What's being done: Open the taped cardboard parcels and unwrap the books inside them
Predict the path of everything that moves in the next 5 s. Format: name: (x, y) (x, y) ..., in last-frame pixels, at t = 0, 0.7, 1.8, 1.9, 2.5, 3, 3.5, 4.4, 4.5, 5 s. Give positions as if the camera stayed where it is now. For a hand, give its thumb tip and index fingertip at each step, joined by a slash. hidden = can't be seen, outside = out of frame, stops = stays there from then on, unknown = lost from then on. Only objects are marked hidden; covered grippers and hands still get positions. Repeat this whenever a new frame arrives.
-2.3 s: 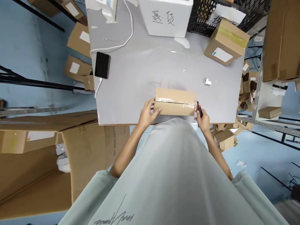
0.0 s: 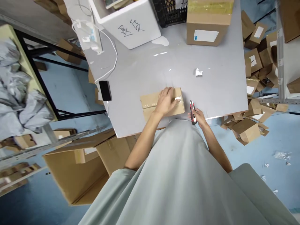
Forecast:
small taped cardboard box: (162, 104) (170, 107) (155, 102) (154, 101) (152, 102) (153, 102) (156, 101) (161, 100) (158, 100) (159, 98)
red and black utility knife: (193, 112) (188, 122) (150, 116) (149, 115) (147, 114) (147, 112) (146, 115) (160, 123) (166, 121) (184, 99)
left hand: (179, 100)/(176, 89) (166, 96)/(164, 94) (136, 102)/(142, 94) (136, 102)/(142, 94) (134, 102)/(141, 94) (136, 102)/(142, 95) (139, 100)/(142, 93) (141, 101)/(142, 93) (143, 101)/(140, 92) (173, 87)/(172, 81)
right hand: (189, 107)/(191, 110) (185, 114)/(187, 118) (149, 119)/(151, 110) (149, 119)/(152, 110) (146, 120)/(152, 110) (148, 120)/(152, 110) (153, 125)/(154, 121) (162, 130)/(164, 122) (167, 125)/(169, 117) (186, 106)/(186, 94)

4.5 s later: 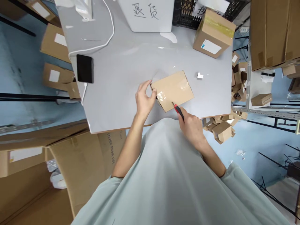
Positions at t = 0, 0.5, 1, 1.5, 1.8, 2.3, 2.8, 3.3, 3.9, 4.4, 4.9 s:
red and black utility knife: (179, 111) (197, 94) (191, 86) (190, 85) (189, 85) (191, 92) (199, 97) (195, 87) (195, 86) (164, 104) (159, 101)
left hand: (159, 88)/(154, 79) (189, 81)/(187, 77) (180, 80)/(185, 77) (181, 81)/(185, 77) (184, 81)/(187, 75) (188, 82)/(188, 73) (178, 81)/(178, 72) (163, 105)/(156, 97) (161, 102)/(159, 93) stops
right hand: (181, 115)/(181, 109) (200, 99)/(199, 90) (195, 94)/(193, 82) (191, 97)/(192, 81) (189, 99)/(189, 82) (195, 105)/(193, 91) (200, 104)/(202, 94) (194, 91)/(195, 83) (195, 92)/(196, 83) (170, 109)/(163, 100) (161, 114)/(160, 100)

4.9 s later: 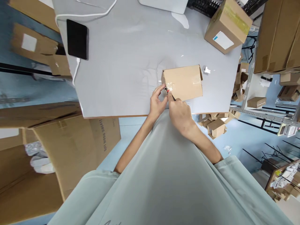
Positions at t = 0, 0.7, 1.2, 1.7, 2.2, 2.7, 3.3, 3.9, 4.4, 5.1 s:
small taped cardboard box: (183, 83) (185, 87) (182, 87) (183, 86) (164, 87) (175, 95) (175, 98) (175, 81) (176, 77) (177, 79)
red and black utility knife: (168, 92) (185, 93) (200, 99) stops
left hand: (169, 93)/(167, 85) (166, 96)/(166, 86) (163, 95)/(162, 87) (170, 91)/(166, 83) unknown
right hand: (170, 105)/(170, 91) (188, 104)/(189, 91) (200, 100)/(199, 100) (201, 89)/(196, 83) (165, 107)/(164, 89) (163, 108)/(163, 95) (176, 109)/(173, 102) (174, 95)/(172, 86) (187, 93)/(185, 80) (198, 93)/(198, 85)

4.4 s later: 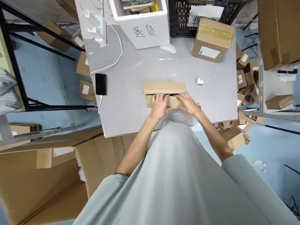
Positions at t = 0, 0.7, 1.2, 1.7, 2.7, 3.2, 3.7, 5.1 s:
small taped cardboard box: (165, 95) (165, 97) (165, 97) (165, 98) (167, 100) (167, 98) (164, 103) (163, 107)
left hand: (171, 108)/(170, 95) (172, 109)/(176, 102) (177, 109)/(180, 102) (177, 109)/(179, 104) (175, 120)/(174, 110) (162, 111)/(165, 106) (163, 121)/(164, 115) (152, 116)/(146, 104)
right hand: (178, 107)/(174, 96) (187, 106)/(187, 98) (196, 112)/(199, 110) (195, 110)/(192, 102) (200, 112)/(202, 110) (187, 100)/(191, 92) (178, 82)/(183, 72) (185, 105)/(183, 102)

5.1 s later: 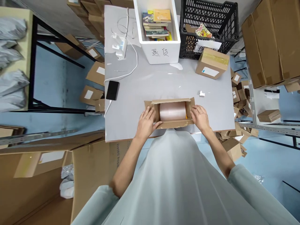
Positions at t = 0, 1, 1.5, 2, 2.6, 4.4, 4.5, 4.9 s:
small taped cardboard box: (172, 113) (172, 115) (172, 115) (178, 118) hidden hidden (191, 103) (231, 109)
thin orange and pink book: (174, 111) (173, 116) (173, 113) (176, 116) (174, 114) (144, 113) stops
white foam wrapping sheet: (172, 111) (173, 116) (171, 113) (175, 116) (172, 117) (144, 115) stops
right hand: (192, 112)/(190, 109) (173, 118)/(175, 114) (177, 119)/(179, 111) (177, 118)/(175, 110) (177, 125)/(165, 116) unknown

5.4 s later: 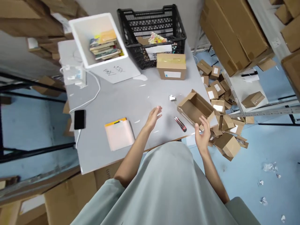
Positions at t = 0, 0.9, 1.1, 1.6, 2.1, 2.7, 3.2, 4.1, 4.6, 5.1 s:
thin orange and pink book: (119, 133) (124, 134) (125, 133) (131, 133) (139, 129) (146, 128) (148, 128) (151, 127) (155, 125) (152, 124)
white foam wrapping sheet: (120, 135) (124, 136) (125, 135) (131, 134) (137, 132) (144, 126) (146, 126) (134, 130) (129, 131) (129, 131)
left hand: (159, 106)/(161, 108) (114, 146)/(113, 144) (115, 145)/(116, 144) (125, 141)/(123, 144) (124, 138)/(125, 137) (148, 133)/(144, 123) (149, 134)/(148, 134) (144, 134)/(142, 134) (150, 136)/(150, 134) (140, 129)/(140, 128)
right hand: (197, 125)/(198, 119) (129, 142)/(134, 139) (132, 140)/(135, 139) (140, 136)/(141, 136) (145, 129)/(153, 118) (147, 129)/(150, 132) (150, 128)/(155, 132) (158, 129)/(158, 129) (145, 128)/(149, 128) (150, 125)/(151, 124)

